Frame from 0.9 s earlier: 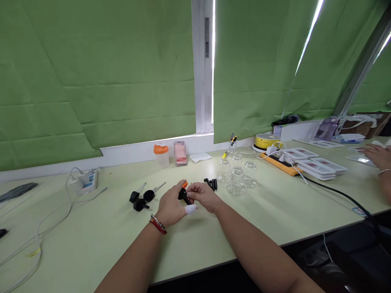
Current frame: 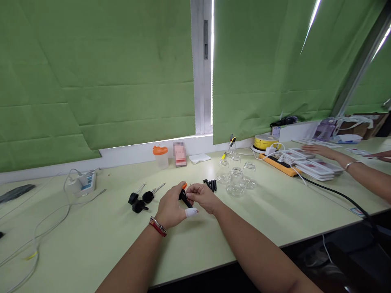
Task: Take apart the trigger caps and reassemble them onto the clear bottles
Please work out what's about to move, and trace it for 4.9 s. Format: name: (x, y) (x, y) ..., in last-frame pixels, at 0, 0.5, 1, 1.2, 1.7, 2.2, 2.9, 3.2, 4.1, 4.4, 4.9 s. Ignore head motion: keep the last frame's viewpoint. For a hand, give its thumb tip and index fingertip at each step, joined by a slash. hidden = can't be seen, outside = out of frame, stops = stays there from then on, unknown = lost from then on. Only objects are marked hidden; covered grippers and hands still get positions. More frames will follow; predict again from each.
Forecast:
black and orange trigger cap assembly: (184, 195) (185, 194) (183, 194) (183, 193) (191, 164) (188, 173) stops
black cap with metal dip tube: (148, 196) (148, 196) (148, 196) (148, 196) (150, 194) (151, 193) (151, 193) (151, 194) (162, 187) (167, 189) (174, 192)
orange trigger lever: hidden hidden hidden hidden (183, 190) (183, 190) (183, 190) (182, 189) (196, 179) (192, 182) (187, 189)
left hand: (193, 208)/(186, 183) (194, 209)/(187, 183) (191, 207)/(183, 180) (190, 207)/(183, 179) (156, 187)/(150, 177) (150, 195)/(150, 189) (153, 197)/(150, 197) (152, 199)/(150, 199) (163, 192)/(163, 185) (169, 195)/(168, 187) (179, 195)/(177, 187)
right hand: (187, 196)/(187, 196) (186, 195)/(187, 195) (184, 195)/(184, 199) (184, 198)/(185, 201) (198, 174)/(197, 174) (200, 177)/(198, 177) (187, 186)/(189, 189) (185, 194)/(187, 193) (194, 176)/(195, 181) (193, 180)/(195, 188) (189, 188)/(191, 193)

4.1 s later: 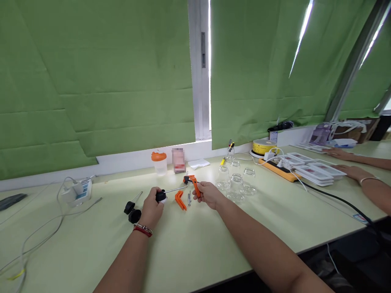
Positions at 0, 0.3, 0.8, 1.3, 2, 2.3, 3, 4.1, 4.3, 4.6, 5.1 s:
black cap with metal dip tube: (161, 195) (166, 198) (174, 201) (175, 203) (177, 204) (177, 206) (176, 206) (172, 202) (172, 202) (172, 202) (175, 203)
orange trigger lever: (195, 186) (192, 190) (187, 197) (186, 199) (187, 201) (187, 202) (186, 201) (181, 198) stops
left hand: (161, 201)/(162, 193) (168, 204)/(167, 196) (179, 204)/(176, 195) (182, 206)/(179, 196) (185, 208)/(182, 196) (176, 195)/(182, 193) (177, 197)/(180, 195) (172, 195)/(174, 195) (172, 195)/(174, 195) (172, 195)/(174, 195) (176, 195)/(179, 196)
right hand: (194, 183)/(195, 189) (193, 188)/(195, 197) (189, 197)/(191, 201) (188, 199)/(191, 203) (187, 200)/(191, 204) (187, 199)/(191, 203) (193, 196)/(193, 197) (199, 207)/(193, 209) (199, 210)/(195, 214) (193, 217)/(191, 220) (192, 199)/(188, 197)

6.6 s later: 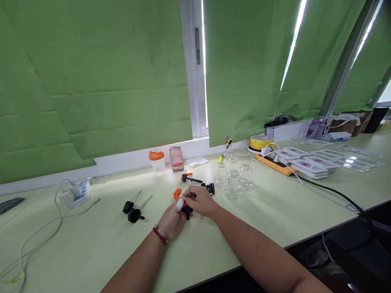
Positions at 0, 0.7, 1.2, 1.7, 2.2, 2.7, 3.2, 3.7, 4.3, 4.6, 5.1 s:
black cap with metal dip tube: (187, 209) (183, 205) (184, 208) (172, 201) (171, 203) (171, 202) (173, 198) (174, 193) (174, 195) (174, 197) (174, 199)
orange trigger lever: hidden hidden hidden (178, 206) (179, 206) (179, 205) (180, 204) (180, 200) (171, 198) (171, 201) hidden
small metal piston tube: hidden hidden hidden (182, 206) (181, 204) (181, 202) (182, 196) (183, 194) (181, 196) (181, 198) (181, 199)
black plastic nozzle barrel: (205, 187) (205, 187) (205, 187) (204, 187) (204, 186) (202, 185) (198, 190) (195, 198) (194, 199) stops
left hand: (184, 196)/(190, 199) (179, 195)/(185, 194) (190, 206)/(190, 195) (179, 195)/(178, 192) (177, 194)/(177, 193) (175, 194)/(175, 194) (179, 191)/(178, 190) (181, 187)/(181, 188) (183, 198)/(181, 190) stops
right hand: (185, 199)/(183, 200) (184, 211)/(178, 204) (184, 215)/(178, 209) (198, 193)/(196, 195) (206, 191)/(206, 191) (206, 190)/(205, 189) (201, 192)/(199, 194) (199, 201)/(193, 199) (195, 202)/(192, 201) stops

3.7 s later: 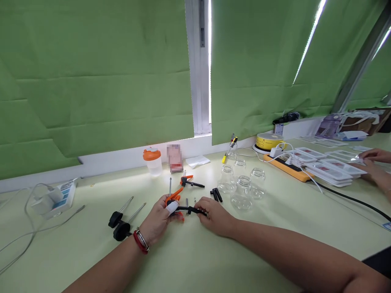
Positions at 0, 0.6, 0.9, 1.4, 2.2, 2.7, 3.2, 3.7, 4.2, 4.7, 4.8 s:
black cap with metal dip tube: (171, 207) (171, 209) (170, 212) (170, 213) (171, 215) (173, 208) (175, 206) (167, 204) (169, 203) stops
orange trigger lever: (178, 216) (167, 213) (166, 217) hidden hidden (168, 209) hidden hidden hidden hidden hidden
small metal piston tube: (182, 208) (180, 211) (180, 213) (179, 214) (179, 217) (180, 215) (178, 217) stops
black plastic nozzle barrel: (197, 211) (194, 211) (194, 212) (193, 213) (186, 218) (185, 216) (183, 223) (180, 226) stops
left hand: (180, 200)/(179, 199) (181, 215)/(179, 201) (184, 217)/(178, 200) (183, 216)/(178, 201) (182, 221)/(173, 199) (184, 231)/(172, 198) (187, 244)/(170, 192) (187, 245)/(175, 192) (187, 248)/(175, 196) (184, 245)/(180, 198) (186, 248)/(181, 199)
right hand: (202, 215)/(195, 212) (196, 216)/(193, 215) (196, 218)/(193, 217) (197, 219)/(192, 219) (193, 223)/(181, 217) (189, 221)/(181, 219) (182, 224)/(180, 230) (178, 220)/(172, 227) (177, 220)/(172, 227) (176, 229)/(175, 231) (175, 230)/(174, 234)

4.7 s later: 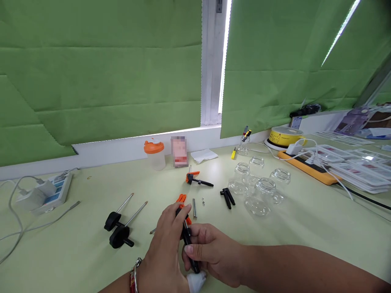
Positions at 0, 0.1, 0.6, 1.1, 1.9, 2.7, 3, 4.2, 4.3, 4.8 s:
black cap with metal dip tube: (180, 213) (178, 213) (180, 217) (180, 217) (184, 251) (182, 247) (182, 248) (183, 251) stops
black plastic nozzle barrel: (191, 252) (191, 254) (192, 260) (192, 257) hidden hidden hidden hidden hidden hidden
small metal nozzle tip: (203, 204) (203, 204) (203, 204) (203, 204) (203, 204) (198, 210) (196, 212) hidden hidden hidden
left hand: (194, 265)/(190, 207) (196, 268)/(191, 207) (200, 276)/(196, 212) (199, 274)/(193, 211) (188, 239)/(194, 222) (184, 228)/(192, 222) (184, 228)/(193, 223) (189, 232)/(192, 231) stops
right hand: (187, 253)/(183, 248) (186, 254)/(182, 252) (187, 256)/(185, 259) (187, 254)/(185, 257) (207, 204)/(204, 212) (211, 210)/(210, 214) (204, 216)/(198, 219) (184, 244)/(188, 239) (184, 245)/(188, 239) (184, 248)/(189, 239)

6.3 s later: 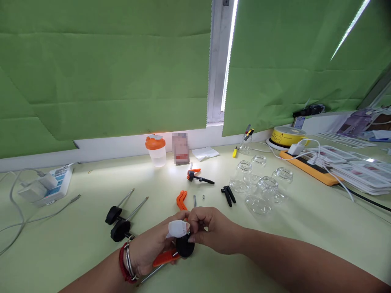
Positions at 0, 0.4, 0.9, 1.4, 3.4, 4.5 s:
black cap with metal dip tube: (185, 246) (185, 245) (185, 246) (185, 245) hidden (201, 169)
orange trigger lever: (164, 257) (164, 258) (164, 258) (164, 257) hidden (208, 165)
right hand: (188, 244)/(196, 233) (190, 244)/(196, 233) (191, 246)/(197, 233) (191, 246)/(196, 235) (202, 254)/(197, 291) (219, 184)/(215, 181)

